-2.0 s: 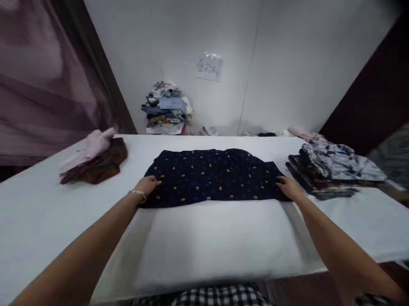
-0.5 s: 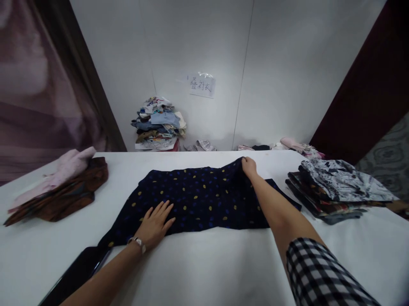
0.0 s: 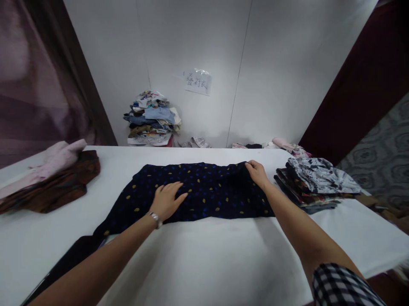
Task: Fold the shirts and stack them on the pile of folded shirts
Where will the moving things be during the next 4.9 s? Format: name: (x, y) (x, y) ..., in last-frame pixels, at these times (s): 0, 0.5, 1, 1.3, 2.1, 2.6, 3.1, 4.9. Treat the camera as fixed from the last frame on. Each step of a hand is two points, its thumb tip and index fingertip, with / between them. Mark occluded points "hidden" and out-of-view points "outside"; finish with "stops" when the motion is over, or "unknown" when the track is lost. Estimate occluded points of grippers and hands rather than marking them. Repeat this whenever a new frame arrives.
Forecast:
navy shirt with blue and yellow dots: (195, 191) (197, 192) (204, 192) (201, 193) (198, 194) (199, 193) (201, 209) (203, 215)
left hand: (186, 194)/(184, 185) (213, 171)/(216, 169) (164, 194)/(171, 194) (162, 196)/(166, 188) (148, 231)/(153, 215) (141, 212)/(153, 208) (131, 252)/(150, 242) (160, 182)/(159, 182)
right hand: (246, 164)/(248, 170) (244, 178)/(243, 182) (255, 202)/(251, 192) (258, 194)/(253, 190) (267, 216)/(264, 204) (276, 209)/(266, 199) (292, 224)/(278, 211) (244, 145)/(244, 145)

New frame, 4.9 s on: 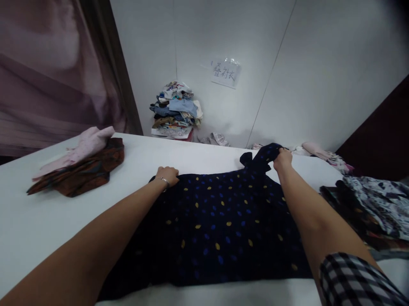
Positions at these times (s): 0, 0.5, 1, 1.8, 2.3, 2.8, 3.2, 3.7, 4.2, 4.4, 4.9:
navy shirt with blue and yellow dots: (220, 225) (225, 221) (223, 235) (217, 229) (222, 229) (231, 244) (235, 254) (253, 295) (217, 243) (217, 243) (213, 239)
left hand: (177, 179)/(177, 178) (171, 174)/(170, 173) (151, 217)/(156, 217) (173, 232)/(172, 218) (174, 234)/(174, 218) (185, 227)/(186, 215) (204, 220)/(205, 221) (239, 230)/(236, 208) (184, 221)/(193, 220) (170, 233)/(179, 228) (150, 209)/(159, 195)

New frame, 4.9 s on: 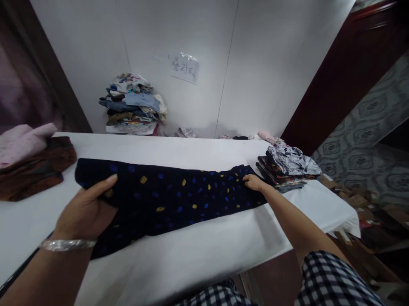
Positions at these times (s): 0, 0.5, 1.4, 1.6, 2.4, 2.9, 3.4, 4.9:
navy shirt with blue and yellow dots: (179, 200) (184, 202) (193, 202) (191, 204) (181, 201) (201, 199) (219, 196) (190, 202)
left hand: (121, 175)/(127, 168) (122, 192)/(116, 199) (115, 203)/(115, 202) (114, 204)/(115, 205) (120, 197)/(113, 198) (121, 205)/(114, 205) (178, 171)/(171, 166) (141, 199)/(133, 201)
right hand: (248, 185)/(242, 185) (239, 170)/(237, 170) (222, 184)/(222, 179) (226, 183)/(227, 178) (226, 182)/(228, 178) (227, 185)/(228, 180) (227, 184)/(227, 178) (215, 190)/(214, 182)

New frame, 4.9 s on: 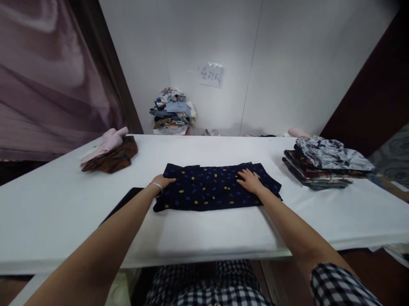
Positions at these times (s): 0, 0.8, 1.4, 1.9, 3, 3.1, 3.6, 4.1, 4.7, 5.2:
navy shirt with blue and yellow dots: (214, 187) (236, 186) stops
left hand: (177, 179)/(171, 180) (218, 187)/(217, 181) (212, 191)/(212, 186) (231, 180)/(228, 170) (215, 167)/(210, 164) (214, 169)/(211, 164) (205, 172)/(203, 169) (197, 170)/(198, 172) (224, 185)/(223, 175) (225, 179)/(224, 175)
right hand: (237, 179)/(236, 172) (252, 171)/(244, 175) (244, 185)/(241, 178) (231, 188)/(232, 174) (244, 182)/(250, 174) (242, 178)/(248, 171) (240, 174)/(238, 173) (229, 172)/(232, 165) (236, 189)/(243, 176) (251, 204)/(251, 198)

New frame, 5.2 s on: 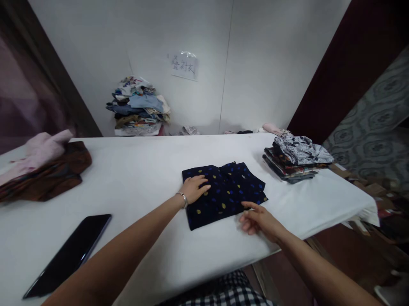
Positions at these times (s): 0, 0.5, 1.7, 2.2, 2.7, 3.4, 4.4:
navy shirt with blue and yellow dots: (222, 193) (219, 192) (211, 192) (209, 151) (203, 202) stops
left hand: (211, 187)/(209, 181) (217, 173)/(215, 164) (205, 167)/(202, 163) (191, 151)/(187, 146) (181, 217)/(180, 206) (182, 204)/(182, 198) (187, 193)/(182, 182)
right hand: (242, 212)/(240, 203) (236, 201)/(233, 206) unknown

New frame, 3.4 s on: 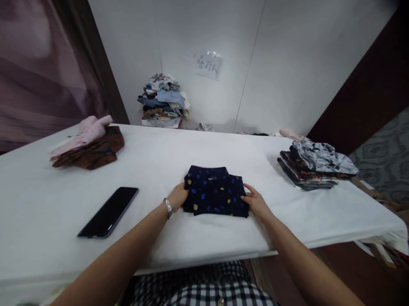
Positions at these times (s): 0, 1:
left hand: (197, 189)/(197, 184) (202, 181)/(198, 171)

